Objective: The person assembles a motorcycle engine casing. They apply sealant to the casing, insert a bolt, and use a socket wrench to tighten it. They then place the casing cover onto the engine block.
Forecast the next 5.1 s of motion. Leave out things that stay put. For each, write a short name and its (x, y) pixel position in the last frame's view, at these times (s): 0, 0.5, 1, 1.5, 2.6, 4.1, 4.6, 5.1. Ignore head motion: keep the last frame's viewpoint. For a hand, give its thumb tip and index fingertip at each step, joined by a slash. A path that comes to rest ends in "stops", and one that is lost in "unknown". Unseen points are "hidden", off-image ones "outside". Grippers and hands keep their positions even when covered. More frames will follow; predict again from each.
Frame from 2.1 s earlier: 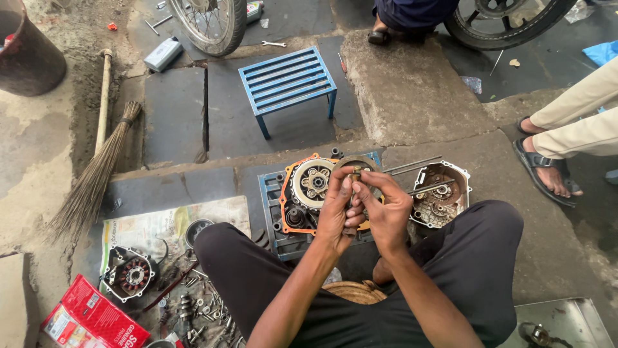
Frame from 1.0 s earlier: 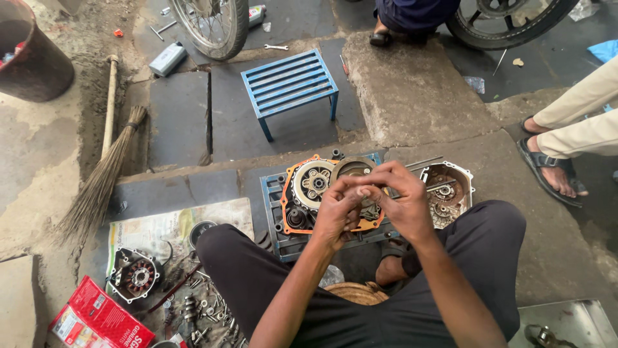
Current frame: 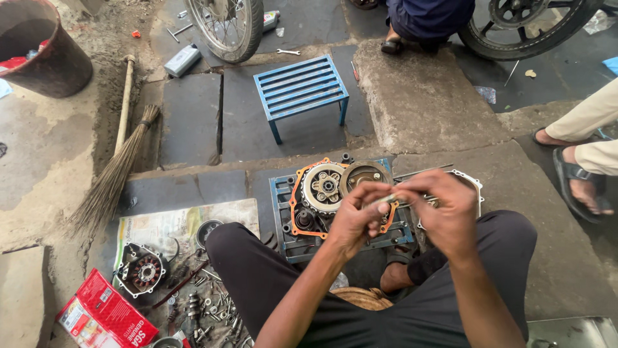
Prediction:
metal shaft with lever arm: (384, 200) (387, 204) (392, 206) (395, 207) (375, 167) (384, 201) (379, 215) (370, 226)
small metal spring: hidden hidden hidden hidden hidden (365, 195) (368, 212) (363, 223)
left hand: (385, 207)/(385, 193) (385, 211)/(381, 202) (380, 212)/(378, 203) (377, 214)/(377, 205) (357, 187)/(353, 173) (353, 174)/(369, 185) (362, 204)/(366, 198) (361, 212)/(369, 208)
right hand: (397, 192)/(399, 183) (400, 199)/(404, 190) (406, 200)/(410, 190) (415, 201)/(419, 191) (403, 229)/(404, 214) (381, 208)/(386, 198) (377, 222)/(382, 209) (370, 234)/(376, 222)

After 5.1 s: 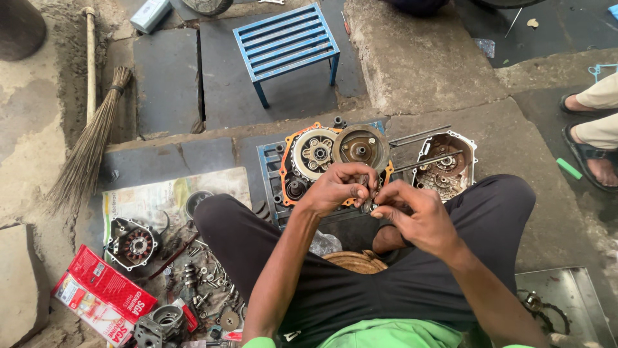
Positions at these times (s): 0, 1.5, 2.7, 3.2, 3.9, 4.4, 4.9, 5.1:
grey engine casing cover: (445, 165) (445, 165) (445, 165) (450, 158) (587, 123) (365, 294) (379, 309) (392, 323)
metal shaft with lever arm: (376, 205) (416, 155) (496, 187) (496, 187) outside (415, 237) (449, 217) (372, 256)
left hand: (366, 191)/(374, 186) (385, 193)/(382, 187) (263, 151)/(249, 142) unknown
right hand: (376, 213)/(381, 201) (404, 176)/(384, 161) (497, 167)/(493, 178) (469, 162)/(477, 172) outside (436, 291)/(424, 248) (469, 265)/(443, 238) (404, 303)/(396, 279)

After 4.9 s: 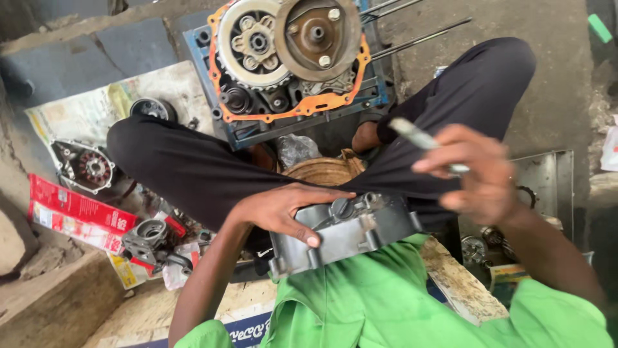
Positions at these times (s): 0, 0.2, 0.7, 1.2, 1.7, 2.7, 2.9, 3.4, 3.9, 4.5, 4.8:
grey engine casing cover: (343, 234) (353, 251) (352, 278) (352, 273) (351, 259) (340, 226) (341, 229) (344, 232) (331, 244) (318, 260) (319, 258)
metal shaft with lever arm: (425, 142) (333, 187) (331, 197) (396, 195) (395, 235) hidden hidden (382, 198) hidden hidden hidden
left hand: (319, 250)/(352, 195) (326, 269)/(356, 218) (329, 293)/(358, 242) (324, 291)/(366, 232) (325, 279)/(365, 222) (324, 220)/(341, 191) (326, 226)/(343, 197) (331, 236)/(350, 203) (325, 242)/(347, 208) (325, 253)/(348, 228) (324, 252)/(345, 228)
right hand: (439, 204)/(415, 166) (365, 237)/(359, 209) (334, 255)/(346, 215) (390, 232)/(407, 208) (406, 241)/(417, 230) (360, 194)/(346, 177) (363, 195)/(345, 183) (345, 185)/(372, 190) (334, 195)/(365, 201) (325, 206)/(342, 207) (329, 214)/(344, 212)

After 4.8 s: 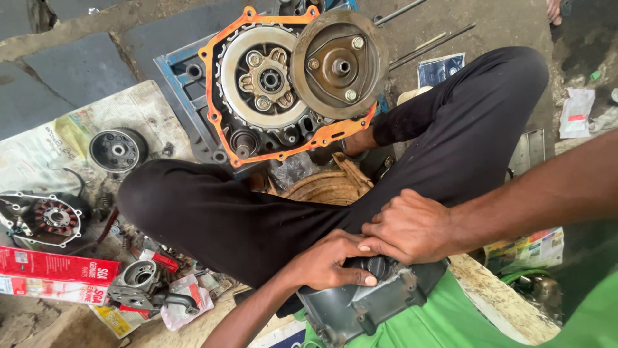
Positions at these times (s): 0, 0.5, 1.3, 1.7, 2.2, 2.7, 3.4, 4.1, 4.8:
grey engine casing cover: (369, 295) (368, 302) (364, 272) (377, 262) (360, 262) (350, 261) (335, 256) (370, 258) (373, 255)
metal shaft with lever arm: hidden hidden (381, 228) (407, 203) (353, 228) (341, 223) (322, 216) (403, 204) (400, 202)
left hand: (374, 288)/(388, 257) (370, 296)/(384, 258) (352, 269)/(370, 219) (372, 264)/(385, 202) (350, 306)/(338, 220) (335, 240)/(331, 226) (315, 232)/(308, 218) (380, 210)/(383, 204) (383, 212)/(390, 199)
right hand: (367, 245)/(376, 235) (366, 243)/(370, 234) (352, 181)/(341, 195) (427, 170)/(396, 175) (495, 118)/(496, 119) (406, 155)/(408, 159) (374, 199)/(379, 196) (504, 145)/(505, 140) (417, 204)/(397, 190)

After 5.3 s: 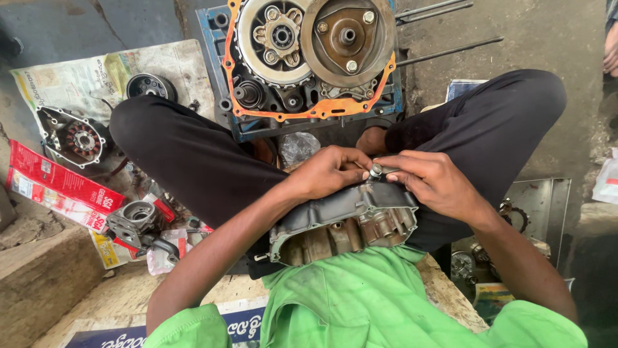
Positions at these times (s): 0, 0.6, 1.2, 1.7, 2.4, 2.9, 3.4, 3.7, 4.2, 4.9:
grey engine casing cover: (343, 224) (342, 224) (348, 232) (350, 238) (351, 241) (375, 233) (357, 254) (359, 262) (357, 262) (366, 259)
metal shaft with lever arm: (379, 171) (377, 174) (382, 196) (382, 200) (400, 205) (402, 214) (404, 224) (408, 224) (415, 225) (425, 227)
left hand: (367, 176)/(370, 173) (360, 176)/(369, 175) (354, 192)/(364, 173) (352, 197)/(363, 177) (363, 230)/(375, 190) (386, 269)/(365, 207) (354, 286)/(346, 225) (359, 287)/(355, 234) (365, 287)/(358, 224) (370, 289)/(361, 224)
right hand: (391, 177)/(379, 159) (392, 179)/(378, 160) (403, 205)/(385, 187) (410, 202)/(389, 188) (454, 199)/(409, 138) (350, 201)/(335, 167) (368, 290)/(319, 159) (322, 244)/(299, 175) (358, 221)/(329, 172) (382, 235)/(342, 143)

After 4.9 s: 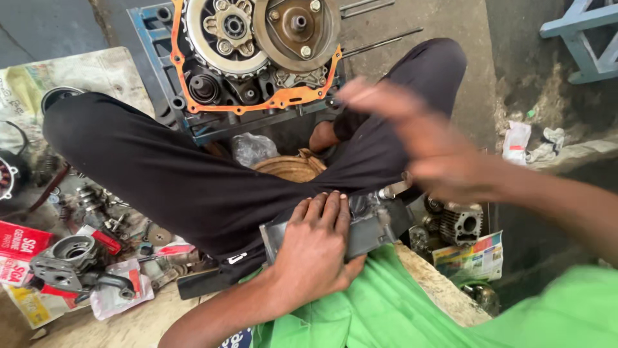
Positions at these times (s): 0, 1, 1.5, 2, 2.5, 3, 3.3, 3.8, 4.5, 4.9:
grey engine casing cover: (348, 230) (321, 202) (342, 198) (327, 212) (303, 224) (344, 218) (329, 234) (352, 220) (350, 235) (346, 228)
metal shaft with lever arm: (394, 189) hidden hidden hidden hidden (374, 187) (373, 189) (371, 191) (377, 204) (373, 195)
steel wrench: hidden hidden hidden hidden (362, 150) (361, 203) (333, 202) (445, 156) (457, 211) (423, 200)
left hand: (356, 257)/(337, 199) (161, 204)/(177, 191) (151, 197)/(142, 196) (147, 209)/(147, 208) (312, 167)/(321, 146) (332, 205)/(339, 193) (341, 209)/(324, 177) (358, 240)/(333, 183) (359, 262)/(344, 200) (359, 255)/(341, 195)
right hand: (380, 171)/(324, 106) (349, 157)/(347, 155) (374, 156)/(369, 152) (359, 178)/(354, 166) (341, 192)/(334, 180) (400, 171)/(364, 137) (341, 217)/(320, 161) (439, 164)/(422, 157) (503, 196)/(479, 219) (483, 197)/(469, 215)

